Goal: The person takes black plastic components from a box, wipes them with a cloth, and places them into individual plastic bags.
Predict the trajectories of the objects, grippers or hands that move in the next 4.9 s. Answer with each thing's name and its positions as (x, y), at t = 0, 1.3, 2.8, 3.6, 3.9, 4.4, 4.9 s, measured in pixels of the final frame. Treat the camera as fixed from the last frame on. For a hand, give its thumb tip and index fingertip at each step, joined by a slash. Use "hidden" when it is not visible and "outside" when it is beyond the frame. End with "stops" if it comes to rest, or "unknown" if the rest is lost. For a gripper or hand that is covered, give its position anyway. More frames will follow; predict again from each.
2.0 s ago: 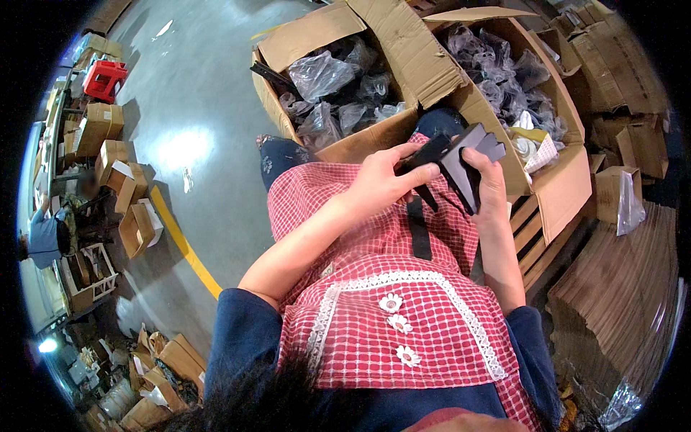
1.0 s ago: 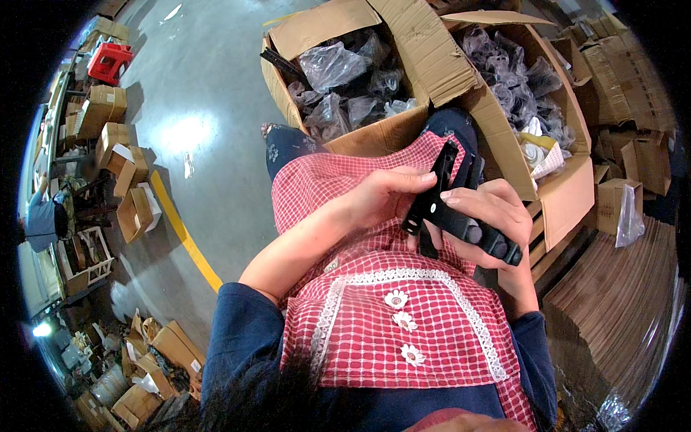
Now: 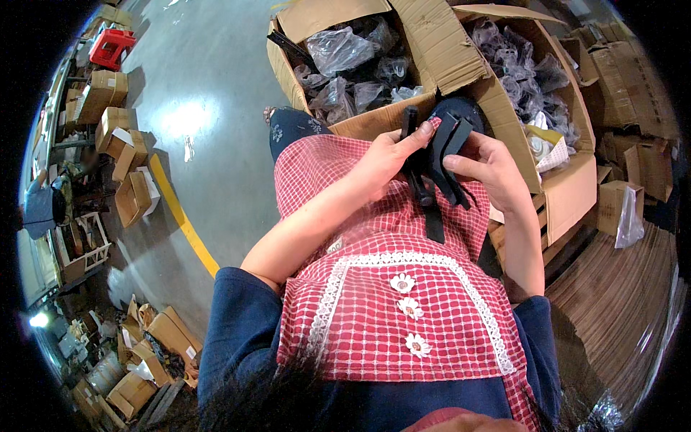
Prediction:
stacked black plastic brackets: (437, 157) (422, 159) (460, 154) (427, 158) (432, 149) (422, 153) (423, 111)
clear plastic bag: (340, 51) (340, 51) (348, 48) (323, 108) (350, 85) (344, 107) (373, 103)
left hand: (425, 125)/(434, 141) (412, 115)/(431, 135) (345, 53)/(340, 42) (318, 90)/(313, 87) (311, 74)/(316, 74) (368, 121)/(337, 103) (367, 108)/(362, 107)
right hand: (450, 158)/(442, 137) (485, 209)/(460, 204) (463, 163)/(460, 169) (441, 164)/(445, 157) (443, 157)/(443, 155) (441, 159)/(445, 147) (446, 135)/(440, 119)

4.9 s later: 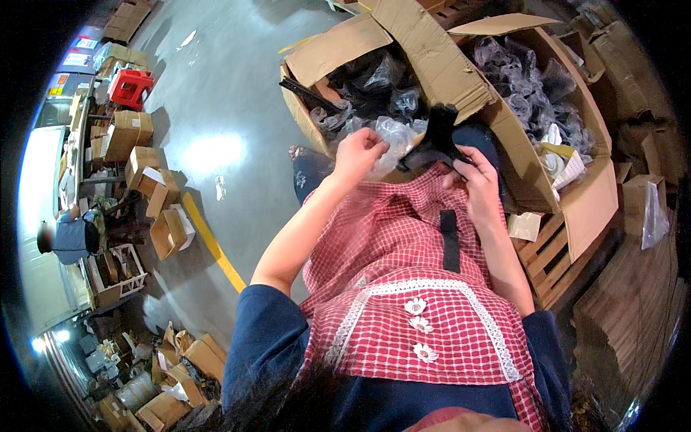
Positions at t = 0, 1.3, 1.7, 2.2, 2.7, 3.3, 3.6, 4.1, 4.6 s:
stacked black plastic brackets: (436, 143) (388, 209) (397, 200) (387, 216) (389, 200) (448, 180) (508, 195) (488, 201) (518, 182)
clear plastic bag: (389, 143) (393, 194) (393, 191) (395, 195) (400, 192) (458, 165) (507, 197) (490, 200) (528, 182)
left hand: (385, 144)/(381, 144) (380, 197)/(369, 192) (390, 218)/(371, 207) (382, 214)/(370, 209) (367, 199)/(370, 190) (416, 151)/(429, 150) (480, 166)/(491, 162) (487, 192)/(501, 193) (475, 172)/(486, 167)
right hand: (459, 163)/(453, 148) (410, 195)/(394, 185) (408, 195)/(404, 173) (410, 216)/(409, 204) (427, 190)/(426, 183) (512, 179)/(503, 172) (546, 207)/(543, 202) (482, 218)/(490, 178) (529, 179)/(536, 166)

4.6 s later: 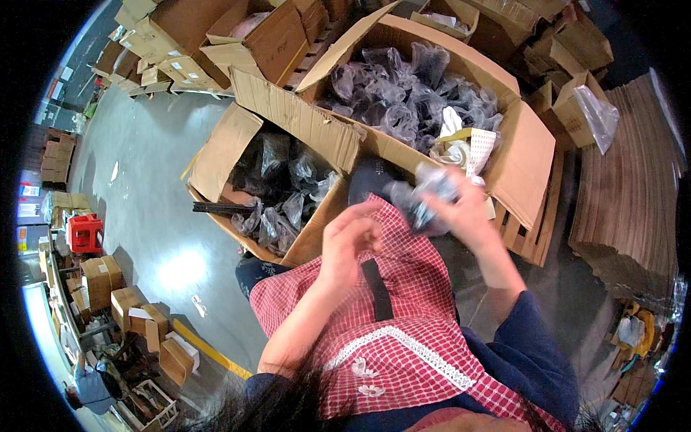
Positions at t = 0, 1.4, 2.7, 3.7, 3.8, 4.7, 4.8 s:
stacked black plastic brackets: (416, 205) (447, 99) hidden hidden hidden hidden hidden
clear plastic bag: (425, 199) (446, 99) hidden hidden hidden hidden hidden
left hand: (366, 222)/(378, 210) (325, 250)/(328, 243) (294, 104)/(279, 83) (273, 212)/(257, 188) (284, 223)/(271, 203) (296, 230)/(287, 226) (301, 231)/(298, 226)
right hand: (424, 196)/(428, 176) (450, 85)/(453, 86) (360, 62)/(360, 60) (341, 138)/(319, 121) (334, 194)/(311, 185) (313, 171)/(315, 160) (319, 171)/(320, 163)

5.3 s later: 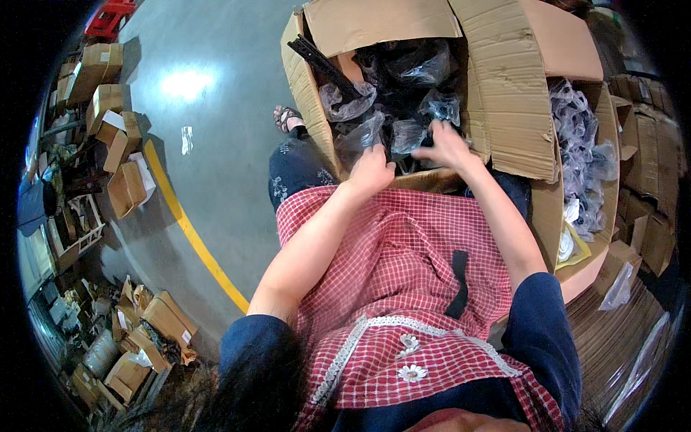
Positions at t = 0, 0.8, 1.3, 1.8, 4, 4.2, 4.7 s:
clear plastic bag: (423, 65) (423, 65) (423, 65) (423, 65) (377, 116) (339, 80) (331, 73)
left hand: (390, 164)/(380, 156) (382, 173)/(375, 138) (393, 196)/(389, 188) (385, 156)/(369, 137) (350, 97)/(354, 100) (296, 93)/(303, 95) (289, 107)/(291, 105)
right hand: (424, 148)/(433, 120) (411, 128)/(408, 120) (394, 134)/(392, 125) (430, 94)/(432, 79) (463, 125)/(458, 115) (462, 125)/(458, 113) (371, 123)/(376, 99)

